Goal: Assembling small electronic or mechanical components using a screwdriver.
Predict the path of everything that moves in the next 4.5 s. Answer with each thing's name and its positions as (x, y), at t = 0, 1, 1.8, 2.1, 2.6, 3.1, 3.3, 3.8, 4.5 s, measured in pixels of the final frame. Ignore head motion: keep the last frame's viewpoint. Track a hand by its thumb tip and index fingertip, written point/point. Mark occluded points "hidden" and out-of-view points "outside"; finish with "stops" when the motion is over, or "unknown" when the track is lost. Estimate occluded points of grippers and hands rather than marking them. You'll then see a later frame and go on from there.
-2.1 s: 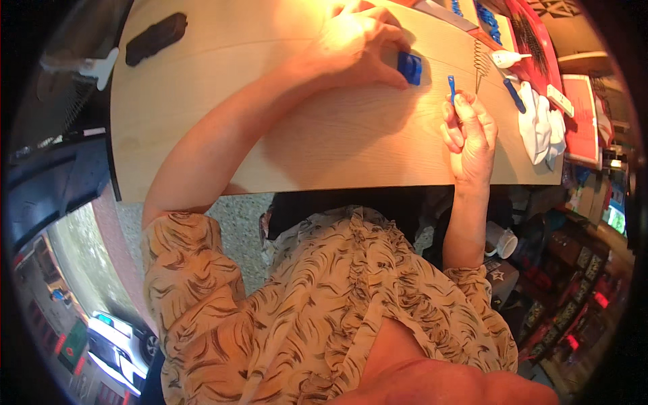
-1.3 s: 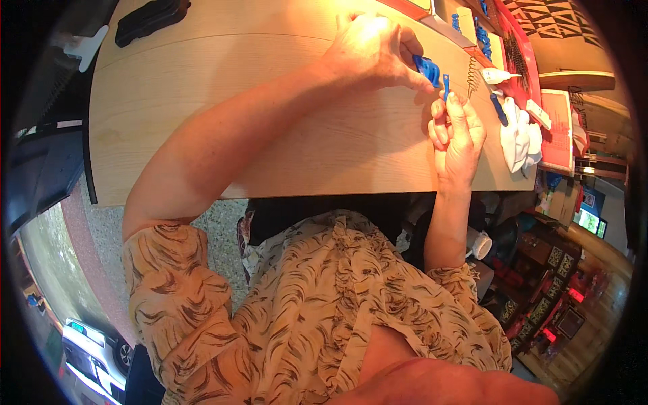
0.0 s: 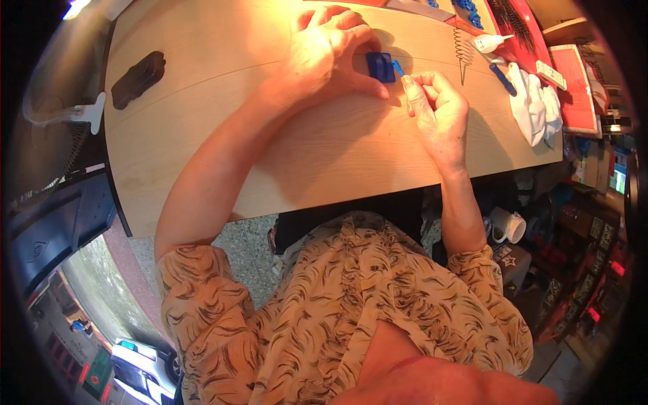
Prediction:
blue plastic bracket block: (381, 67) (386, 63) (384, 67) (378, 65) (383, 64) (379, 61) (381, 64) (373, 62) (355, 52)
thin metal screw: hidden hidden hidden hidden hidden hidden (424, 66) (424, 66) (405, 54)
left hand: (376, 74)/(378, 38) (380, 78)/(388, 48) (381, 56)/(391, 44) (381, 65)/(390, 49) (373, 79)/(385, 53) (364, 74)/(379, 54) (362, 74)/(377, 56) (348, 73)/(366, 53) (331, 66)/(345, 43)
right hand: (405, 80)/(407, 87) (396, 80)/(406, 90) (411, 75)/(415, 76) (394, 76)/(401, 76) (388, 82)/(401, 85) (383, 76)/(393, 78) (413, 64)/(412, 59) (408, 75)/(408, 57) (384, 54)/(392, 53)

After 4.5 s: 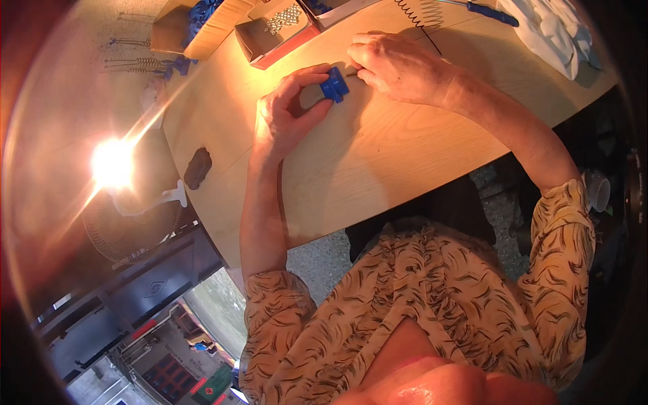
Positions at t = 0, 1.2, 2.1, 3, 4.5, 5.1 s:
blue plastic bracket block: (333, 85) (343, 77) (351, 71) (350, 78) (350, 86) (349, 85)
thin metal screw: (352, 74) (336, 67) (329, 71) (329, 78) (330, 85) (329, 84)
left hand: (327, 103)/(324, 80) (338, 96)/(332, 67) (361, 97)/(346, 55) (358, 100)/(346, 59) (359, 107)/(349, 73) (352, 97)/(345, 78)
right hand: (363, 68)/(368, 62) (367, 64)/(358, 62) (378, 53)/(373, 55) (378, 65)/(375, 61) (380, 72)/(378, 69) (368, 78)/(371, 74)

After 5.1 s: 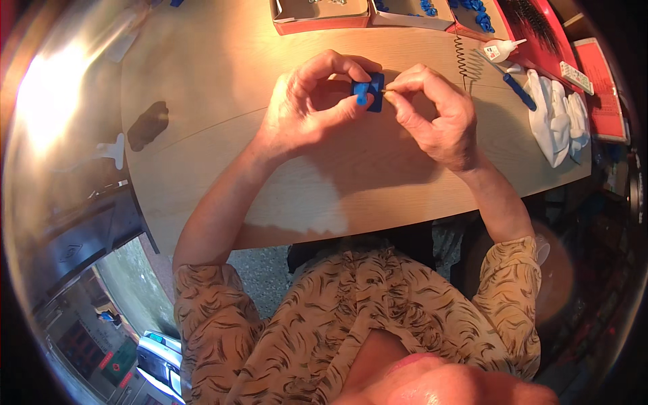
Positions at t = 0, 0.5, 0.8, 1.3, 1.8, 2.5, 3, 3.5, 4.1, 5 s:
blue plastic bracket block: (369, 92) (369, 86) (367, 86) (366, 87) (352, 76) (365, 81) (367, 82) (366, 83) (363, 77) (368, 78)
small blue plastic lever: (362, 97) (369, 76) (366, 83) (371, 91) (364, 91) (374, 87) (374, 88) (374, 89) (372, 87) (354, 87)
thin metal screw: (385, 91) (390, 84) (386, 85) (388, 80) (402, 82) (405, 93) (407, 100) (406, 101) (403, 97) (400, 66)
left hand: (366, 106)/(367, 84) (371, 103)/(371, 72) (369, 100)/(366, 74) (372, 111)/(369, 74) (367, 102)/(352, 68) (375, 105)/(363, 69) (371, 107)/(364, 69) (370, 107)/(361, 73) (364, 101)/(358, 63) (356, 98)/(366, 58)
right hand: (391, 94)/(395, 92) (396, 91)/(395, 86) (395, 94)/(393, 89) (399, 88)/(399, 84) (414, 70)/(404, 78) (378, 97)/(391, 103) (378, 99)/(393, 107) (376, 100)/(392, 107) (381, 97)/(390, 100) (417, 73)/(402, 82)

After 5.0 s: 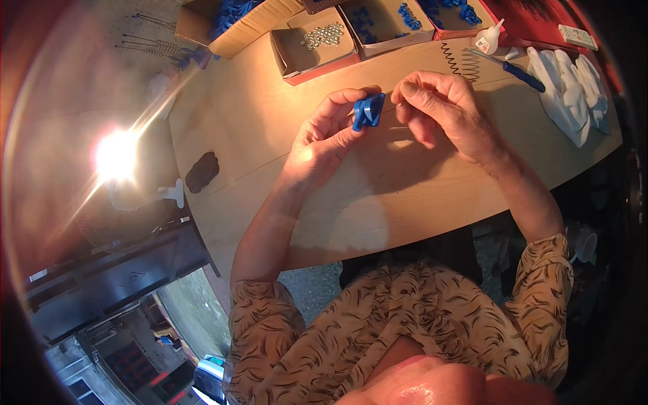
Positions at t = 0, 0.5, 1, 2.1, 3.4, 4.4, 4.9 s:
blue plastic bracket block: (369, 110) (368, 108) (371, 109) (374, 111) (386, 114) (396, 121) (394, 116)
small blue plastic lever: (358, 122) (358, 117) (364, 120) (366, 122) (393, 122) (405, 135) (403, 127)
thin metal screw: (390, 93) (395, 90) (396, 101) (385, 103) (405, 101) hidden hidden
left hand: (360, 131)/(364, 92) (360, 125)/(365, 90) (363, 127)/(370, 96) (368, 130)/(368, 96) (384, 132)/(384, 103) (395, 145)/(387, 103) (390, 140)/(381, 100)
right hand: (404, 96)/(397, 106) (413, 87)/(398, 92) (410, 91)/(400, 95) (400, 102)/(393, 101) (412, 102)/(408, 97) (423, 105)/(398, 94) (414, 99)/(396, 103)

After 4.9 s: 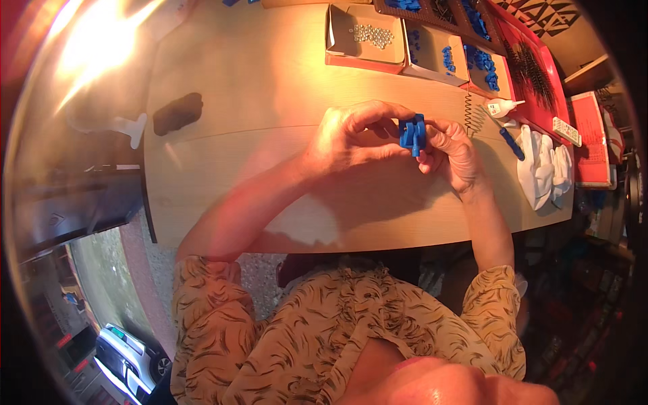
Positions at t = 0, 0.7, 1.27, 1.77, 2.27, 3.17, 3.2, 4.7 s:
blue plastic bracket block: (412, 134) (413, 105) (417, 102) (415, 105) (412, 107) (419, 107) (419, 106) (421, 119)
small blue plastic lever: (416, 146) (410, 118) (415, 116) (410, 122) (405, 120) (408, 121) (409, 120) (420, 132)
small metal nut: hidden hidden hidden hidden (400, 98) (408, 99) (409, 100) (411, 113)
left hand: (405, 153)/(410, 116) (348, 26)/(349, 25) (372, 30)/(371, 32) (389, 95)/(395, 86) (398, 102)/(398, 95) (402, 108)/(406, 90) (403, 109)/(408, 89) (406, 117)/(408, 112)
right hand: (433, 127)/(414, 123) (431, 110)/(416, 105) (435, 107)/(420, 104) (435, 110)/(419, 107) (428, 113)/(417, 110) (430, 112)/(418, 111) (431, 113)/(419, 112) (440, 118)/(423, 114)

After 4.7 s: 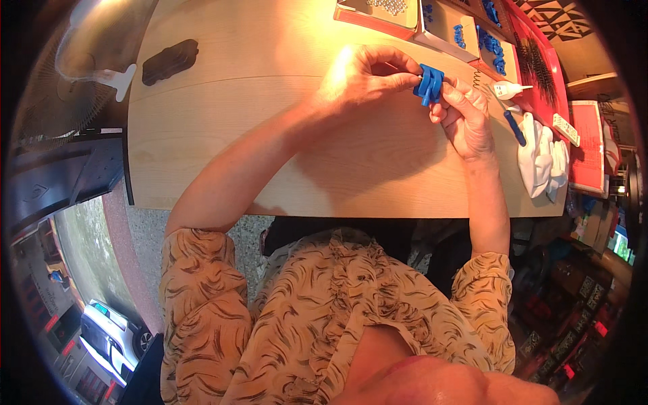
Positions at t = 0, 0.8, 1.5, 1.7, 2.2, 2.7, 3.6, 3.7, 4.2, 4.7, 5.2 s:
blue plastic bracket block: (429, 84) (427, 83) (431, 77) (431, 75) (421, 71) (376, 56) (342, 37) (349, 39) (350, 41) (356, 43) (352, 46)
small blue plastic lever: (427, 97) (422, 97) (419, 92) (419, 89) (406, 83) (362, 69) (333, 51) (340, 51) (340, 55) (343, 60) (342, 62)
blue-handled screwdriver: (509, 119) (509, 119) (509, 119) (509, 119) (509, 119) (509, 119) (440, 107) (425, 94) (413, 86) (431, 83) (425, 87)
left hand: (415, 79)/(416, 76) (410, 80)/(413, 77) (413, 80)/(413, 70) (417, 79)/(419, 69) (405, 62)/(411, 58) (359, 54)/(367, 43) (323, 39)/(332, 28) (327, 39)/(338, 29) (328, 40)/(339, 30) (336, 47)/(344, 35) (336, 49)/(344, 37)
right hand: (449, 87)/(431, 81) (445, 89)/(431, 84) (443, 86)/(437, 83) (444, 85)/(437, 83) (439, 79)/(427, 79) (469, 103)/(472, 92) (455, 118)/(454, 104) (429, 109)/(437, 95) (416, 103)/(427, 87) (433, 102)/(443, 81) (444, 108)/(449, 91)

